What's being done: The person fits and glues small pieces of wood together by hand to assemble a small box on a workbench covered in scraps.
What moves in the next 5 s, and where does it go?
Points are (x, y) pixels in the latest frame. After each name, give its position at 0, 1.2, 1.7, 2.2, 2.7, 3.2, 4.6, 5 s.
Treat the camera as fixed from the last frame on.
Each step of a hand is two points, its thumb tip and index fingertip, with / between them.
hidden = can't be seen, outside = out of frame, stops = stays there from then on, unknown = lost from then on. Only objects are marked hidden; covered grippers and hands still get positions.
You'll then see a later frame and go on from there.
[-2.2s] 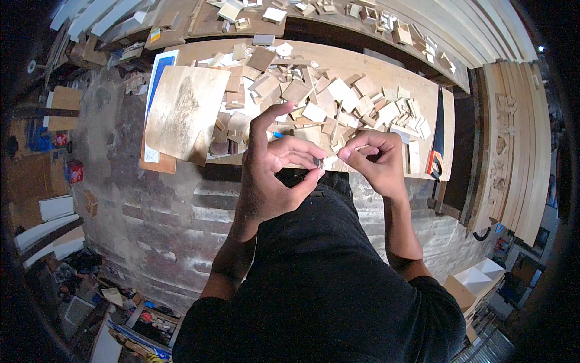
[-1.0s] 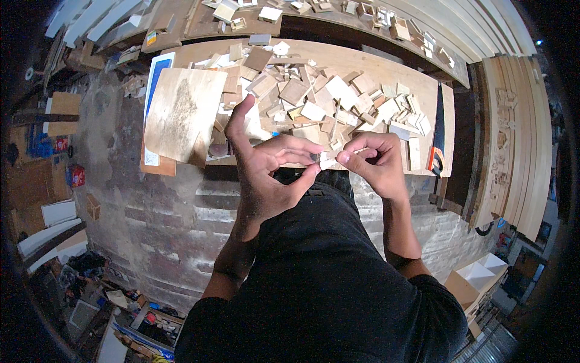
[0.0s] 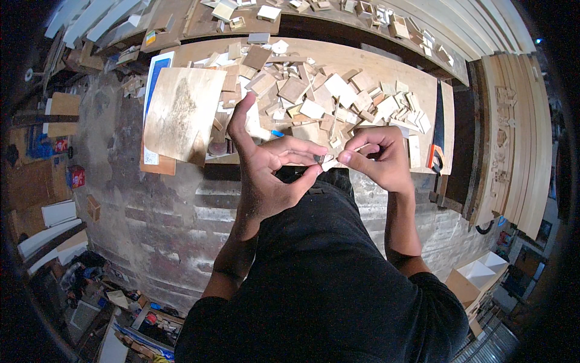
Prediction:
tiny wood piece: (327, 162) (329, 160) (324, 154) (317, 150) (319, 150) (321, 150) (298, 144) (310, 134)
thin glue applicator stick: (355, 150) (359, 149) (354, 140) (351, 137) (347, 141) (348, 137) hidden hidden
left hand: (315, 163)/(254, 96) (318, 162)/(252, 95) (315, 158)/(252, 93) (310, 153)/(251, 94) (311, 152)/(254, 94) (314, 153)/(257, 96) (295, 149)/(257, 109) (307, 138)/(275, 111)
right hand: (342, 153)/(347, 154) (345, 151)/(350, 154) (338, 144)/(344, 148) (337, 138)/(341, 143) (332, 144)/(336, 149) (333, 140)/(336, 143) (306, 140)/(308, 125) (324, 143)/(321, 133)

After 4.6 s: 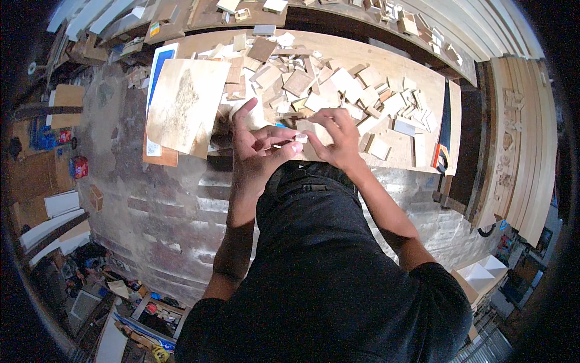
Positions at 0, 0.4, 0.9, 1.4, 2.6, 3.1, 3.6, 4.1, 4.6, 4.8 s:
tiny wood piece: (301, 139) (313, 129) (322, 130) (403, 144) (395, 145) (393, 148) hidden hidden hidden hidden
left hand: (298, 145)/(259, 102) (310, 133)/(279, 105) (322, 133)/(288, 106) (369, 150)/(360, 134) (394, 145)/(392, 143) (390, 142)/(388, 140) (353, 145)/(349, 141) (362, 145)/(355, 140) stops
right hand: (309, 135)/(312, 120) (328, 139)/(325, 129) (331, 136)/(333, 127) (401, 147)/(407, 140) (396, 151)/(393, 145) (395, 153)/(394, 147) (371, 147)/(371, 142) stops

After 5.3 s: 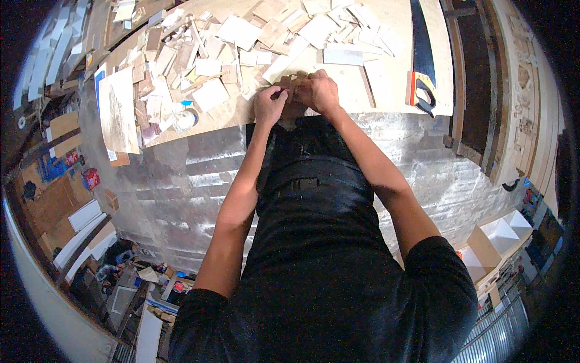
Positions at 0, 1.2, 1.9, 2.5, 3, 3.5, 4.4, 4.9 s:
right hand: (300, 92)/(299, 84) (299, 94)/(302, 86) (296, 96)/(297, 84) (329, 84)/(331, 76) (299, 93)/(299, 85) (296, 92)/(297, 87) (293, 93)/(298, 85) (297, 95)/(303, 87)

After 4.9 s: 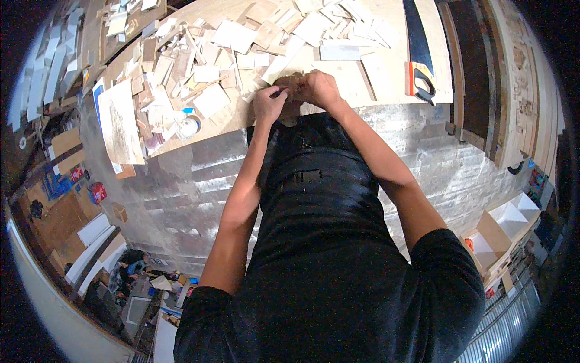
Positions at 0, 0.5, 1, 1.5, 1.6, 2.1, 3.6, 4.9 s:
small wooden box assembly: (295, 89) (295, 89) (297, 89) (297, 88) (298, 89) (297, 89) (217, 32) (136, 34)
left hand: (287, 91)/(283, 90) (287, 91)/(283, 88) (286, 90)/(283, 88) (287, 90)/(284, 89) (286, 90)/(283, 89) (284, 90)/(282, 87) (225, 125)/(237, 114) (164, 165)/(170, 160)
right hand: (297, 94)/(302, 86) (296, 94)/(302, 84) (295, 92)/(303, 84) (303, 91)/(304, 82) (307, 89)/(306, 78) (309, 99)/(304, 77) (228, 51)/(243, 10) (149, 44)/(145, 20)

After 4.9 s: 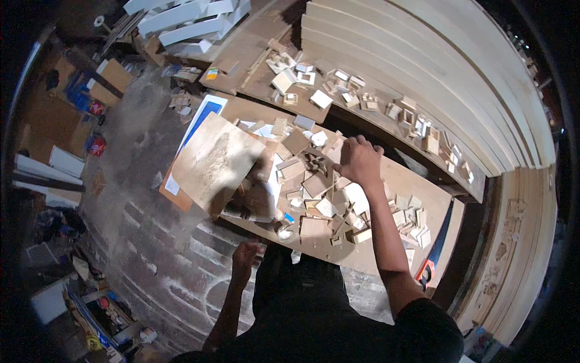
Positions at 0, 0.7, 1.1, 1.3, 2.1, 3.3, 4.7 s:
small wooden box assembly: (337, 151) (250, 107) stops
left hand: (256, 247)/(257, 244) (237, 295)/(237, 297) (238, 295)/(240, 297) (236, 293)/(238, 295) (228, 289)/(232, 290) (265, 272)/(268, 269) (323, 272)/(325, 270)
right hand: (336, 167)/(347, 145) (258, 118)/(261, 105) (253, 121)/(256, 108) (252, 122)/(255, 109) (276, 130)/(274, 125) (377, 205)/(380, 202) (362, 259)/(367, 259)

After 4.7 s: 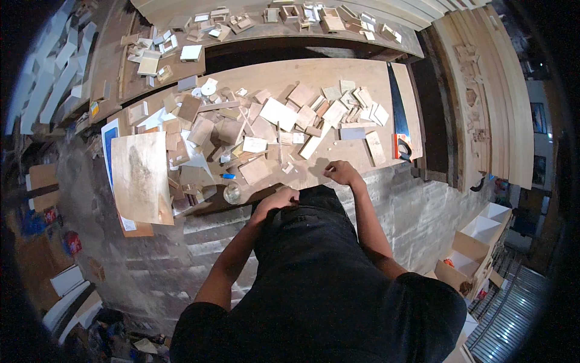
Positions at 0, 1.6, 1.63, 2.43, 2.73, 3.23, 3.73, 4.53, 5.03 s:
flat rectangular wood plank: (375, 148) (378, 137) (378, 136) (313, 76) stops
long narrow wood block: (311, 147) (315, 143) (316, 144) (314, 159) (322, 147) (316, 142) (324, 139) (334, 142) (334, 142)
square plywood tile: hidden hidden hidden hidden hidden (371, 122) (377, 125) (320, 161) (312, 171)
square plywood tile: (381, 114) (381, 114) (381, 114) (381, 114) (381, 114) (377, 125) (385, 134) (361, 145) (357, 146)
left hand: (295, 204)/(297, 201) (311, 159)/(303, 155) (311, 160)/(303, 157) (309, 176)/(300, 163) (313, 164)/(308, 151) (306, 157)/(300, 143) (316, 153)/(308, 141) (308, 144)/(322, 147) (302, 155)/(316, 157)
right hand: (324, 171)/(329, 167) (369, 154)/(379, 148) (370, 153)/(379, 148) (320, 89)/(318, 72) (363, 85)/(365, 79) (379, 126)/(383, 116) (386, 134)/(386, 137) (363, 144)/(361, 147) (354, 140)/(353, 144)

